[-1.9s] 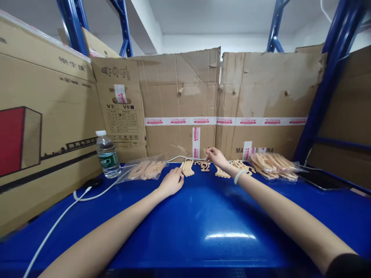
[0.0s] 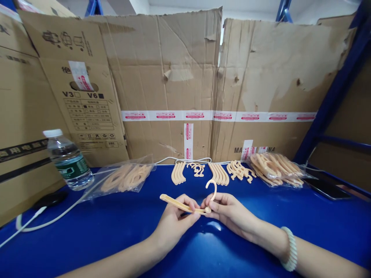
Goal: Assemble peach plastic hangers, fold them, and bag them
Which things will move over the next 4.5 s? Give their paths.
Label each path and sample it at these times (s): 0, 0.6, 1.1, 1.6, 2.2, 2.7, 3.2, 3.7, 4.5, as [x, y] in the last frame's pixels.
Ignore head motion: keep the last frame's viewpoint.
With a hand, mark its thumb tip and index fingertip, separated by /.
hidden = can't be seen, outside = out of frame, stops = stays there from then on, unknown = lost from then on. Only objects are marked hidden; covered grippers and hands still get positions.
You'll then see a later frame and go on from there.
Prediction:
peach plastic hanger arm: [181, 205] [184, 212] [181, 211] [183, 198] [175, 193] [176, 193] [178, 194] [179, 194] [186, 195]
peach plastic hanger hook: [213, 186] [210, 187] [211, 191] [208, 192] [201, 181] [200, 180] [198, 182] [194, 190] [205, 192]
peach plastic hanger arm: hidden hidden hidden hidden [211, 171] [214, 173] [207, 179] [218, 186] [221, 194]
left hand: [203, 213]/[193, 214] [202, 214]/[195, 218] [207, 216]/[197, 219] [208, 218]/[196, 210] [197, 202]/[188, 198] [198, 203]/[188, 198] [200, 204]/[187, 196] [201, 210]/[186, 198] [205, 215]/[194, 202]
right hand: [208, 205]/[207, 207] [205, 205]/[207, 207] [202, 208]/[208, 209] [199, 211]/[205, 212] [217, 187]/[205, 184] [219, 178]/[213, 179] [220, 185]/[218, 184] [211, 203]/[210, 194] [206, 214]/[207, 207]

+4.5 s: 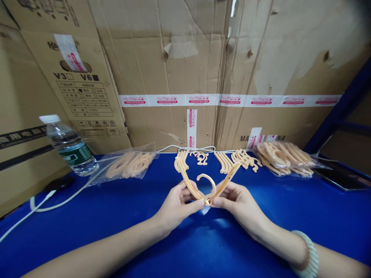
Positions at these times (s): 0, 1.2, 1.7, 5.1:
peach plastic hanger arm: [188, 183] [175, 175] [185, 184] [189, 187]
peach plastic hanger hook: [208, 180] [202, 160] [207, 171] [205, 170]
peach plastic hanger arm: [225, 182] [223, 182] [225, 190] [229, 187]
left hand: [208, 203]/[197, 190] [189, 177]/[181, 176] [181, 183]/[178, 182] unknown
right hand: [210, 202]/[211, 195] [227, 188]/[226, 182] [233, 193]/[233, 193] unknown

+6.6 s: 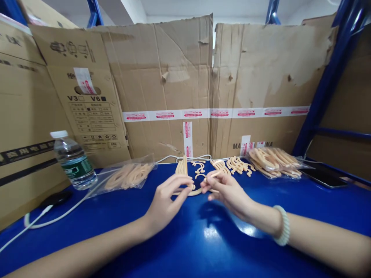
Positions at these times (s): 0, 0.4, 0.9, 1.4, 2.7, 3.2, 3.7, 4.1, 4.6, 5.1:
peach plastic hanger arm: [189, 185] [188, 190] [177, 211] [178, 218] [181, 202] [179, 202] [179, 201] [180, 202] [179, 204] [179, 206]
peach plastic hanger hook: [213, 175] [214, 178] [206, 183] [207, 184] [202, 181] [200, 182] [197, 182] [196, 185] [197, 190] [191, 191]
peach plastic hanger arm: hidden hidden [214, 166] [214, 166] [214, 164] [212, 165] [209, 171] [210, 181] [213, 184] [219, 187]
left hand: [188, 187]/[193, 186] [195, 198]/[185, 190] [200, 205]/[188, 205] [199, 207]/[190, 209] [200, 199]/[188, 194] [199, 201]/[188, 193] [199, 199]/[185, 192] [199, 204]/[185, 194] [200, 208]/[185, 198] [202, 208]/[187, 202]
right hand: [204, 176]/[207, 180] [203, 190]/[204, 195] [202, 198]/[201, 203] [199, 200]/[203, 204] [219, 175]/[214, 177] [221, 161]/[218, 162] [210, 182]/[210, 171] [204, 198]/[203, 193] [202, 202]/[205, 198] [201, 203]/[206, 201]

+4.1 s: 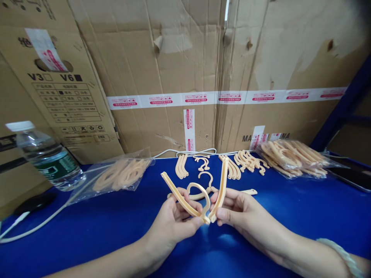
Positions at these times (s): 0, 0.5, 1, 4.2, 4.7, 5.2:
peach plastic hanger arm: [181, 201] [182, 202] [179, 205] [194, 206] stops
peach plastic hanger hook: [201, 190] [202, 195] [195, 198] [209, 178] stops
peach plastic hanger arm: [222, 191] [226, 196] [235, 200] [238, 202] stops
left hand: [207, 221]/[187, 203] [207, 224]/[187, 208] [210, 226]/[190, 216] [180, 209]/[189, 201] stops
right hand: [214, 216]/[211, 203] [212, 223]/[214, 212] [209, 221]/[216, 216] unknown

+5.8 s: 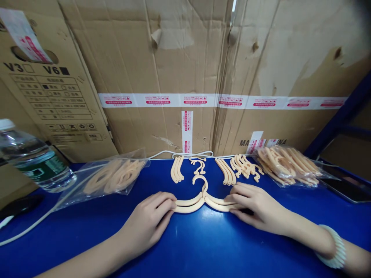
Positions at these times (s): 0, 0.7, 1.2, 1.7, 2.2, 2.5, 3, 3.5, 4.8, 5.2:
peach plastic hanger arm: [186, 202] [186, 202] [181, 198] stops
peach plastic hanger arm: [187, 209] [184, 205] [181, 205] [183, 204] [181, 205] [180, 207] [161, 207] stops
peach plastic hanger arm: [223, 208] [220, 202] [224, 201] [224, 201] [223, 201] [223, 201] [240, 200] stops
peach plastic hanger arm: hidden hidden [173, 170] [173, 170] [173, 170] [173, 170] [173, 170] [173, 169] [193, 190] [184, 199]
peach plastic hanger hook: hidden hidden hidden hidden hidden hidden hidden [195, 162] [212, 186] [215, 184]
left hand: [170, 208]/[177, 211] [169, 203]/[176, 205] [165, 198]/[170, 195] [167, 200]/[171, 201] [165, 200]/[170, 197] [162, 196]/[168, 192] [164, 180]/[173, 177] [167, 181]/[176, 179] [194, 204]/[199, 208] [200, 217]/[194, 205]
right hand: [233, 208]/[226, 206] [230, 203]/[222, 199] [242, 183]/[240, 186] [238, 199]/[238, 196] [238, 199]/[239, 197] [239, 200]/[237, 194] [214, 167]/[210, 167] [200, 165]/[197, 169] [223, 194]/[213, 189] [209, 206]/[218, 195]

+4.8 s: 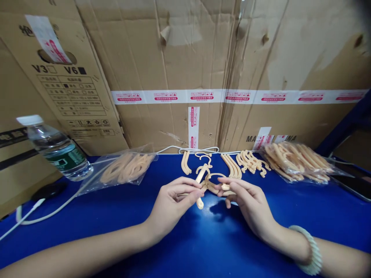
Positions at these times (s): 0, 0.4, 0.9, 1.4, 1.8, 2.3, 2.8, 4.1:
peach plastic hanger arm: [200, 180] [191, 188] [183, 200] [183, 204] [185, 204] [186, 200] [186, 194] [182, 188]
peach plastic hanger hook: [218, 178] [221, 176] [218, 179] [217, 181] [217, 182] [218, 188] [216, 185] [198, 177]
left hand: [201, 193]/[206, 196] [206, 205]/[201, 194] [204, 205]/[192, 213] [204, 206]/[194, 216] [205, 207]/[194, 217] [209, 210]/[200, 206] [213, 213]/[201, 201] [210, 203]/[203, 199]
right hand: [228, 184]/[218, 181] [215, 195]/[224, 186] [212, 200]/[210, 200] [213, 203]/[210, 205] [210, 204]/[212, 204] [209, 209]/[215, 212] [208, 209]/[209, 207] [238, 167]/[233, 169]

